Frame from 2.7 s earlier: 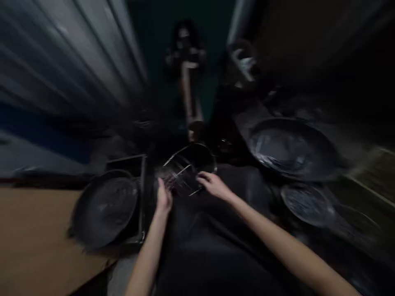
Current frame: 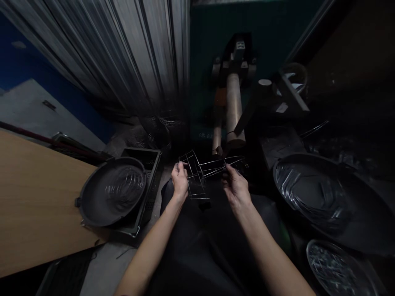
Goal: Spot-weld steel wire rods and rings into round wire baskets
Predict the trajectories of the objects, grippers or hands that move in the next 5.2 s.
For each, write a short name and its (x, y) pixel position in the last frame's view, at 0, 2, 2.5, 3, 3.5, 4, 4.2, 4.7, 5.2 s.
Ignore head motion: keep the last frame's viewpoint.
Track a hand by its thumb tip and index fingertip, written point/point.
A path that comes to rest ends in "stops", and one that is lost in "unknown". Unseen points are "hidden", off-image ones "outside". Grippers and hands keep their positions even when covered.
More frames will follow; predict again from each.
round wire basket frame of rings: hidden hidden (121, 194) (162, 201) (219, 209) (220, 210) (242, 213) (259, 225) (247, 230)
curved steel wire rod: hidden hidden hidden hidden hidden hidden hidden (375, 205) (266, 166)

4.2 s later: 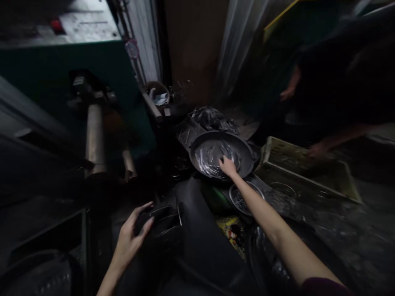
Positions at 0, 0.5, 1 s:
round wire basket frame of rings: (162, 228) (162, 236) (166, 243)
curved steel wire rod: hidden (202, 168) (150, 177)
left hand: (150, 219)/(149, 204) (196, 199)/(202, 197) (160, 210)/(160, 206)
right hand: (219, 159)/(218, 158) (208, 128)/(221, 129) (152, 204)/(154, 202)

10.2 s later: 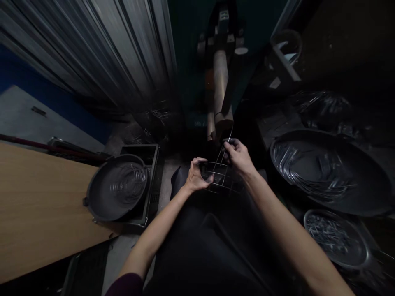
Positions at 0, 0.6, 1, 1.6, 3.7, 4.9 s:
round wire basket frame of rings: (219, 177) (214, 157) (215, 154) (215, 153) (269, 196) hidden
curved steel wire rod: (226, 146) (218, 140) (218, 140) (217, 138) (258, 155) hidden
left hand: (211, 176)/(206, 161) (210, 160)/(201, 146) (209, 157)/(201, 143) (208, 154)/(199, 140) (269, 187)/(263, 168) unknown
right hand: (222, 142)/(224, 143) (217, 124)/(221, 127) (217, 121)/(221, 125) (213, 125)/(217, 123) (371, 154)/(360, 151) (293, 185)/(290, 174)

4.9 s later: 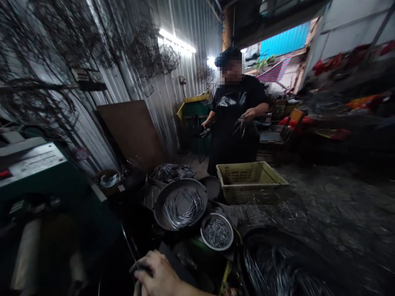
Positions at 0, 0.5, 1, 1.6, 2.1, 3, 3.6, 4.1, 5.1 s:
curved steel wire rod: hidden hidden outside outside outside outside outside outside (88, 284)
curved steel wire rod: (128, 243) (135, 239) (117, 268) (107, 292) outside outside outside outside (100, 279)
right hand: (135, 276)/(129, 271) (141, 279)/(139, 270) outside outside outside/(83, 287) (61, 292)/(78, 281) (63, 288)/(75, 280) (67, 283)/(82, 275) (84, 257)/(94, 255)

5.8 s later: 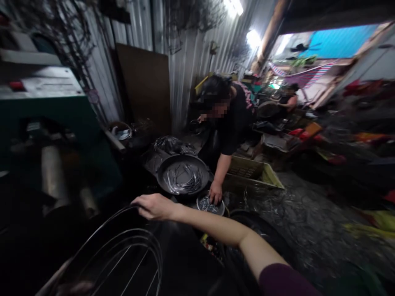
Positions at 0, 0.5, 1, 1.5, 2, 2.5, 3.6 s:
round wire basket frame of rings: (120, 263) (145, 265) (145, 289) outside outside (115, 264) (101, 232)
curved steel wire rod: (105, 226) (117, 235) (127, 234) (137, 235) (135, 237) (109, 219) hidden
curved steel wire rod: (111, 220) (129, 233) (132, 231) (140, 233) (138, 234) (114, 215) hidden
right hand: (137, 209)/(130, 203) (128, 221)/(113, 217) (148, 229)/(142, 225) (135, 259)/(142, 262) (129, 271)/(134, 263) (99, 234)/(111, 227) (87, 214)/(98, 209)

